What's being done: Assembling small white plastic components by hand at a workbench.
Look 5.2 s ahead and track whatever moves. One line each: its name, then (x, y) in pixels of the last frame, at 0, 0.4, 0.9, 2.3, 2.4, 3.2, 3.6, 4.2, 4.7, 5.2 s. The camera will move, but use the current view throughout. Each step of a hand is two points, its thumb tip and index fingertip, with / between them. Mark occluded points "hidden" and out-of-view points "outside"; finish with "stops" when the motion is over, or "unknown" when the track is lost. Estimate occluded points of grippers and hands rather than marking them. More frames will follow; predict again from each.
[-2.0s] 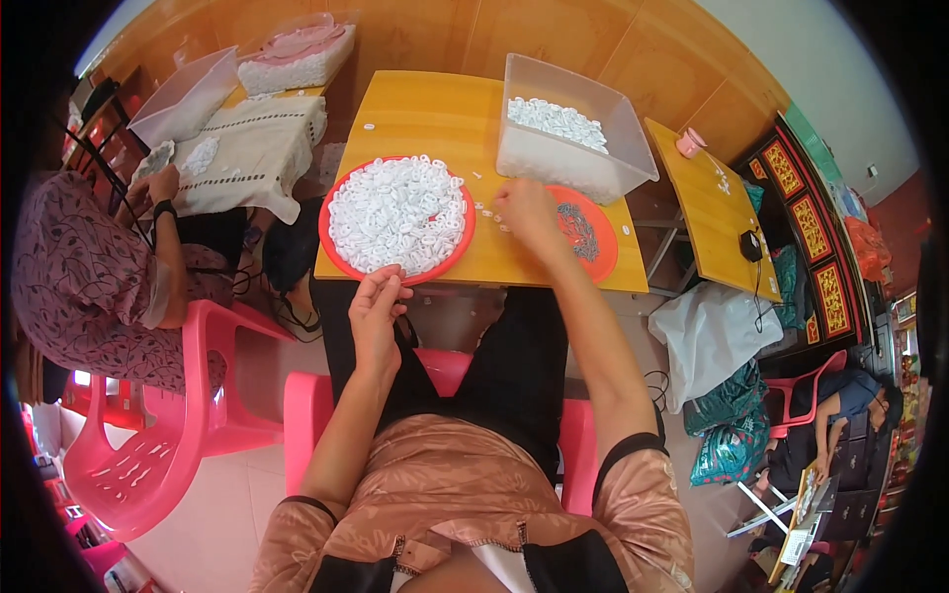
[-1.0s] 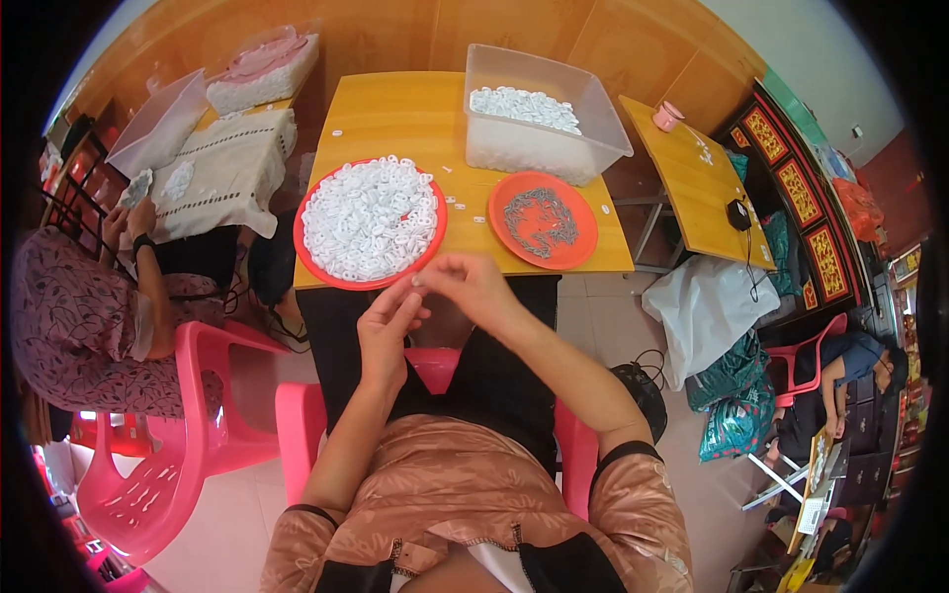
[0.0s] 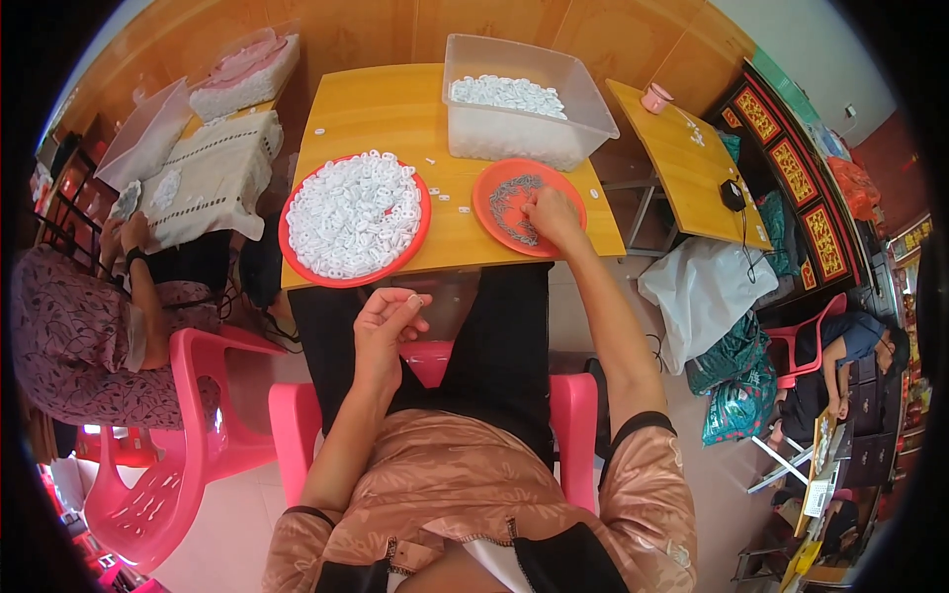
small white plastic insert: (414, 301) (420, 298) (422, 303) (410, 293) (410, 292) (377, 278) (390, 283) (451, 306) (434, 298) (417, 290)
small metal spring: hidden hidden (429, 302) (417, 291) (417, 290) (384, 280) (395, 285) hidden hidden hidden
white oval plastic shell: hidden hidden hidden hidden hidden (389, 216) (420, 260) (445, 256) (468, 244) (439, 267)
left hand: (418, 299)/(415, 297) (416, 300)/(417, 289) (418, 304)/(422, 292) (409, 296)/(410, 285) (408, 294)/(409, 283) (374, 281)/(377, 272) (382, 282)/(387, 274) (448, 309)/(449, 300) (490, 316)/(493, 310) (413, 290)/(415, 282)
right hand: (529, 208)/(536, 207) (461, 275)/(460, 270) (445, 304)/(439, 280) (435, 262)/(438, 249) (433, 242)/(436, 233) (389, 224)/(391, 218) (432, 261)/(424, 253) (456, 255)/(450, 238) (474, 247)/(467, 227) (451, 267)/(444, 249)

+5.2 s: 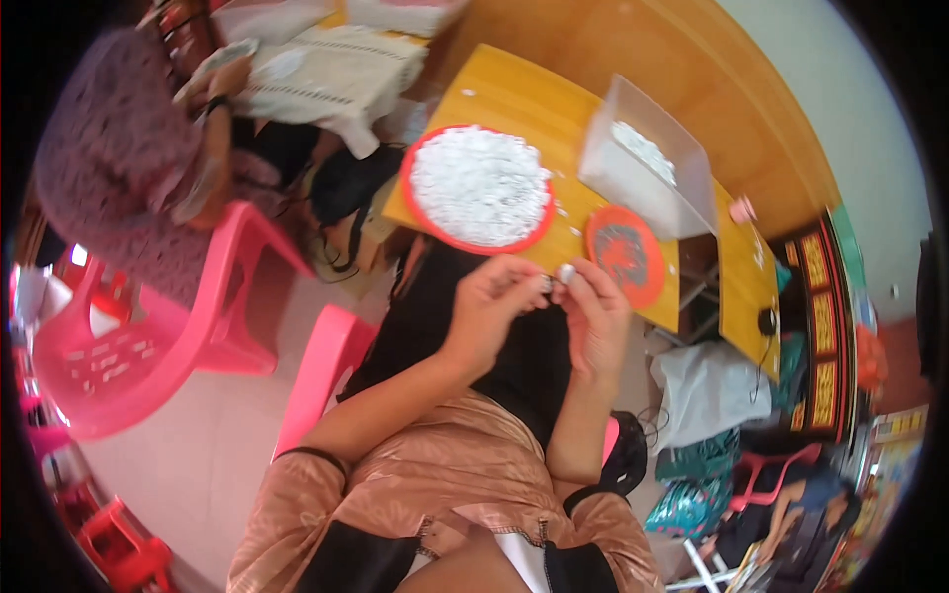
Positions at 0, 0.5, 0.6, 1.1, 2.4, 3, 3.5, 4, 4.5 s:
small white plastic insert: (544, 283) (535, 276) (533, 277) (531, 278) (535, 303) (537, 309) hidden hidden hidden
white oval plastic shell: (565, 273) (551, 267) (548, 265) (547, 266) (539, 299) (541, 306) (539, 296) (527, 298) (528, 284)
left hand: (542, 282)/(544, 275) (530, 277)/(531, 269) (530, 276)/(530, 269) (528, 273)/(527, 268) (533, 309)/(548, 281) (538, 315)/(554, 292) (537, 308)/(554, 272) (532, 306)/(544, 285) (530, 294)/(537, 271)
right hand: (578, 278)/(575, 260) (565, 277)/(566, 261) (563, 277)/(565, 262) (565, 277)/(561, 264) (567, 304)/(588, 278) (569, 308)/(594, 293) (567, 302)/(592, 291) (560, 304)/(587, 294) (551, 289)/(533, 287)

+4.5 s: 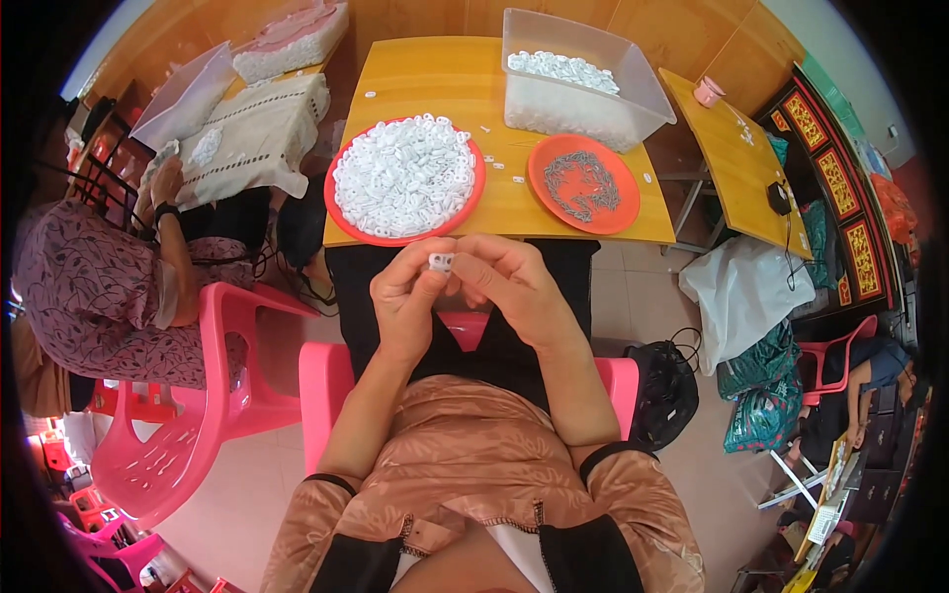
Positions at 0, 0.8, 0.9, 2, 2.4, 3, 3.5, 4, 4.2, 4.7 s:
small white plastic insert: (517, 179) (517, 179) (517, 179) (517, 179) (517, 179) (517, 179) (500, 218) (482, 260) (488, 266) (480, 267)
left hand: (444, 271)/(451, 243) (416, 266)/(452, 246) (416, 267)/(453, 246) (408, 252)/(445, 237) (435, 249)/(448, 227) (415, 239)/(422, 232) (427, 243)/(433, 236) (486, 270)/(487, 251) (486, 268)/(491, 258) (476, 264)/(481, 263)
right hand: (463, 258)/(448, 262) (437, 286)/(457, 272) (436, 286)/(457, 273) (433, 273)/(443, 267) (457, 246)/(441, 264) (544, 94)/(554, 96) (504, 228)/(524, 191) (495, 258)/(494, 269) (521, 242)/(517, 251) (585, 182)/(584, 175)

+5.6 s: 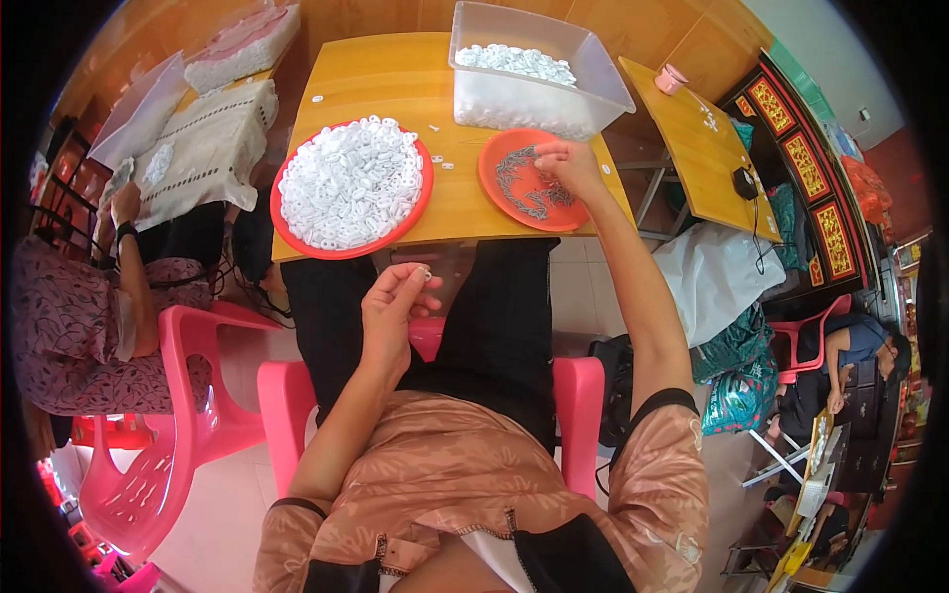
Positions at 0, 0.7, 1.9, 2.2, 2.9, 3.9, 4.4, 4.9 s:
small white plastic insert: (427, 273) (425, 273) (432, 280) (428, 278) (454, 279) (440, 284) (407, 271) (402, 272)
small metal spring: hidden hidden (439, 283) (434, 277) hidden (445, 282) (415, 269) (407, 279)
left hand: (422, 271)/(428, 269) (419, 272)/(426, 267) (433, 284)/(438, 270) (432, 281)/(435, 269) (452, 281)/(459, 274) (440, 289)/(443, 274) (409, 276)/(413, 267) (398, 276)/(403, 269)
right hand: (541, 163)/(539, 157) (526, 183)/(519, 176) (454, 280)/(447, 253) (449, 280)/(453, 262) (471, 272)/(478, 257) (457, 279)/(452, 277) (455, 268)/(461, 264) (428, 297)/(435, 293)

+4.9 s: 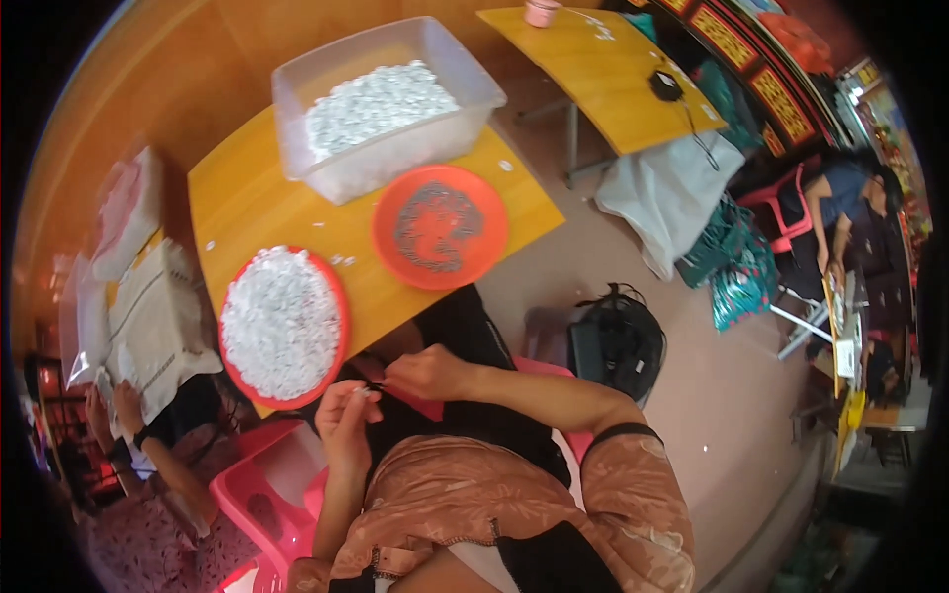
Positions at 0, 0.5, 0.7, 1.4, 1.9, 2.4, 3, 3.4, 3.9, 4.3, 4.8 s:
small white plastic insert: (362, 391) (341, 415) (323, 401) (306, 376) (310, 354) (309, 357) (313, 362) (320, 371) (326, 389) hidden hidden
small metal spring: (369, 391) (347, 415) (329, 401) hidden hidden (314, 354) hidden hidden hidden hidden hidden
white oval plastic shell: hidden hidden hidden (321, 300) (326, 336) (321, 338) (315, 353) (321, 362) (326, 381) (317, 372) (322, 367)
left hand: (360, 394)/(361, 384) (337, 416)/(339, 407) (319, 406)/(321, 395) (305, 379)/(308, 368) (309, 357)/(313, 347) (305, 362)/(306, 352) (315, 366)/(311, 357) (320, 374)/(317, 371) (332, 391)/(330, 356) (329, 380)/(329, 351) (316, 375)/(332, 346)
right hand: (397, 383)/(401, 377) (392, 399)/(393, 391) (369, 319)/(366, 310) (333, 304)/(334, 297) (335, 339)/(323, 328) (332, 334)/(315, 327) (329, 349)/(313, 341) (333, 358)/(321, 341) (337, 370)/(338, 337) (334, 360)/(337, 350) (330, 369)/(332, 375)

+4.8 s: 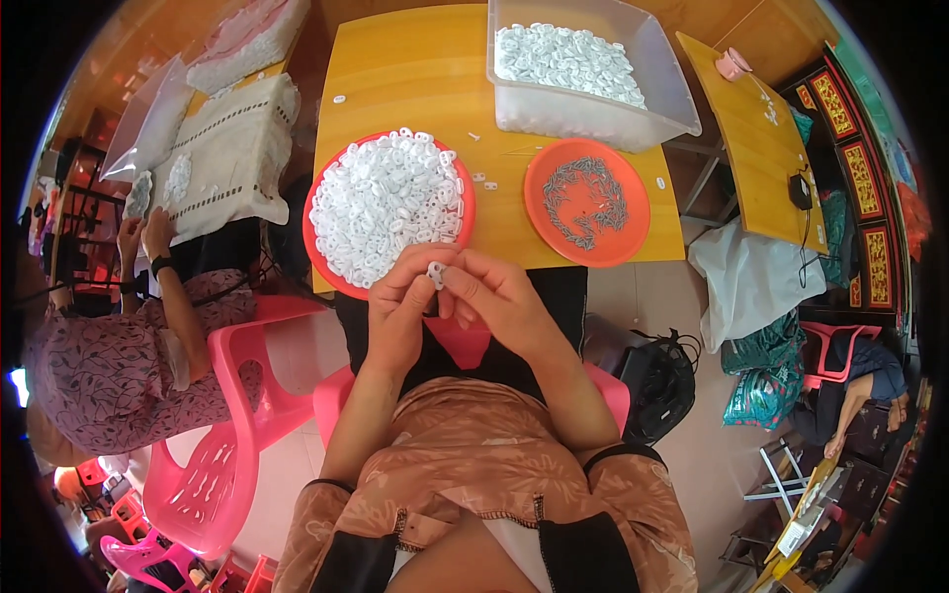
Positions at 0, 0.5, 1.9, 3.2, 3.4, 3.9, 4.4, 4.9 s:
small white plastic insert: (491, 185) (491, 185) (491, 185) (472, 284) (474, 291) (470, 290) (459, 292) (431, 322)
left hand: (428, 280)/(452, 257) (423, 289)/(456, 267) (449, 285)/(444, 251) (479, 296)/(480, 277) (482, 296)/(486, 283) (467, 288)/(473, 275) (460, 296)/(464, 276) (430, 334)/(432, 316)
right hand: (449, 281)/(442, 287) (440, 302)/(456, 288) (554, 131)/(547, 143) (488, 285)/(488, 288) (495, 290)/(489, 300) (603, 201)/(607, 202) (590, 201)/(593, 198) (456, 338)/(447, 328)

